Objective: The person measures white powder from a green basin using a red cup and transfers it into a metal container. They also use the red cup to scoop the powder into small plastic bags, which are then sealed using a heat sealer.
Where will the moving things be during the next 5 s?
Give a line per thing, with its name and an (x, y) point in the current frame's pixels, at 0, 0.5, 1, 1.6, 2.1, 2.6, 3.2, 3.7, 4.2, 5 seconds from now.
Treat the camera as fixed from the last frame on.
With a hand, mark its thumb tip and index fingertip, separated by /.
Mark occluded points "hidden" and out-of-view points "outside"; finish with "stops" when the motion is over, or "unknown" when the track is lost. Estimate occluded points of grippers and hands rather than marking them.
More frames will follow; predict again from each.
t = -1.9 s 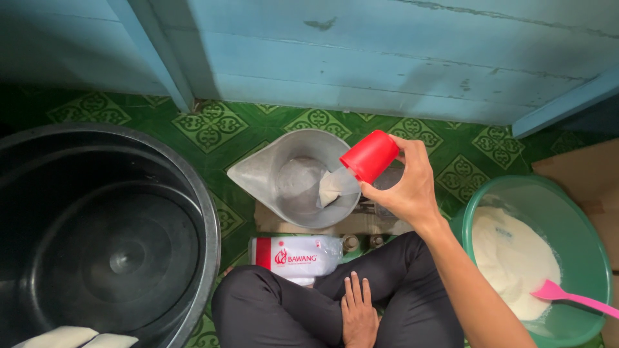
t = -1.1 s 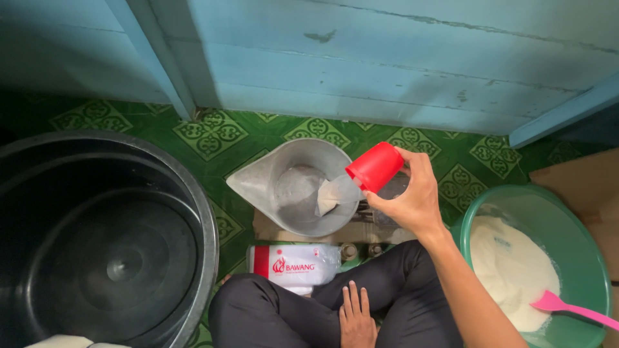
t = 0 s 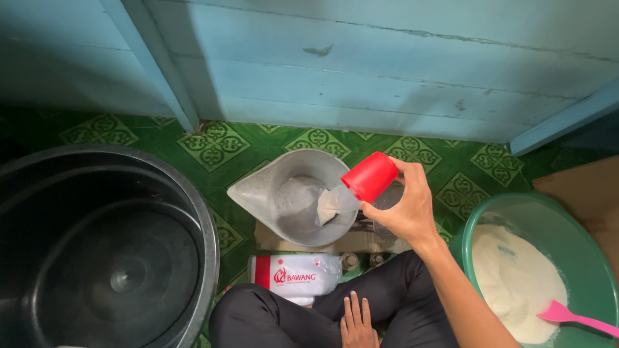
left hand: (360, 330)/(364, 299) (362, 330)/(364, 300) (367, 330)/(364, 299) (371, 332)/(364, 299) stops

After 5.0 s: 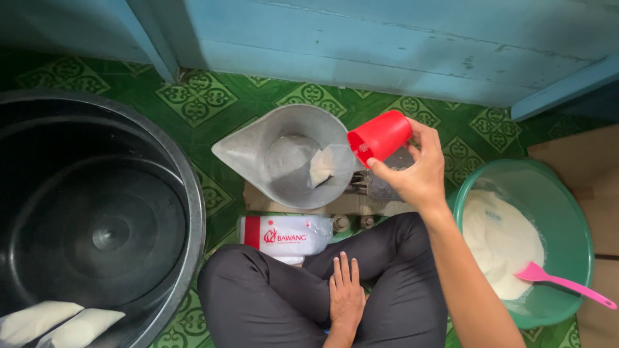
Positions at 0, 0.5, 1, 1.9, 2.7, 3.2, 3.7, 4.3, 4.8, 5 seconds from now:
red plastic cup: (379, 138) (355, 139) (388, 148) (496, 249) (493, 253) (541, 227) (510, 208) (488, 226) (526, 237) (539, 245)
left hand: (358, 288)/(353, 259) (359, 288)/(354, 259) (356, 288)/(353, 259) (360, 288)/(357, 260) (455, 251)/(449, 226) (461, 238)/(453, 222) stops
right hand: (372, 162)/(401, 122) (348, 168)/(376, 120) (393, 162)/(408, 131) (504, 253)/(508, 248) (486, 255)/(508, 253) (525, 233)/(563, 221) (502, 207)/(520, 205) (476, 241)/(501, 216) (508, 252)/(552, 238) (530, 248)/(562, 251)

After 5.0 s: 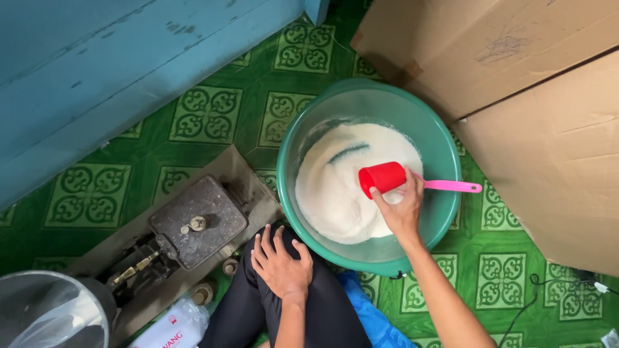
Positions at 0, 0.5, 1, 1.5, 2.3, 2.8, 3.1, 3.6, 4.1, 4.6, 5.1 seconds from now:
red plastic cup: (382, 179) (359, 196) (343, 199) (357, 191) (352, 195) (356, 193) (356, 196) (355, 207) (342, 244) (257, 288) (128, 309)
left hand: (293, 242)/(282, 229) (294, 242)/(283, 228) (293, 241)/(282, 228) (293, 241)/(283, 228) (293, 242)/(282, 229) (293, 242)/(282, 228) (292, 242)/(281, 229) (290, 244)/(279, 232) (290, 255)/(280, 241) (249, 320)/(258, 317) (275, 322)/(279, 317)
right hand: (374, 191)/(406, 167) (342, 209)/(372, 181) (334, 214)/(359, 186) (346, 207)/(369, 182) (357, 198)/(365, 185) (363, 202)/(369, 183) (365, 206)/(368, 184) (368, 219)/(369, 189) (358, 254)/(355, 221) (270, 298)/(269, 261) (133, 333)/(150, 271)

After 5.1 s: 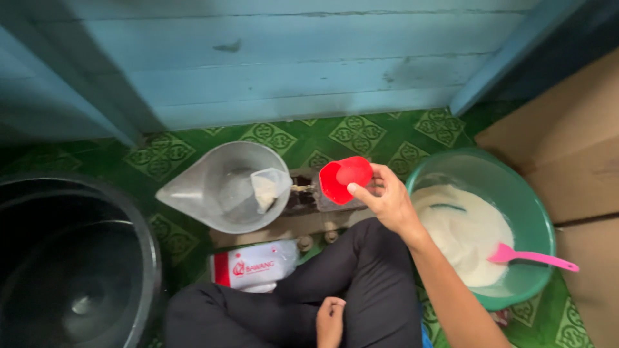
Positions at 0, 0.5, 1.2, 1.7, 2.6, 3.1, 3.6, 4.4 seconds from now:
red plastic cup: (345, 179) (301, 155) (278, 151) (274, 152) (275, 153) (269, 156) stops
right hand: (351, 187)/(361, 168) (303, 169)/(317, 139) (279, 175)/(291, 134) (278, 178)/(286, 135) (279, 179)/(285, 136) (274, 181)/(280, 138) stops

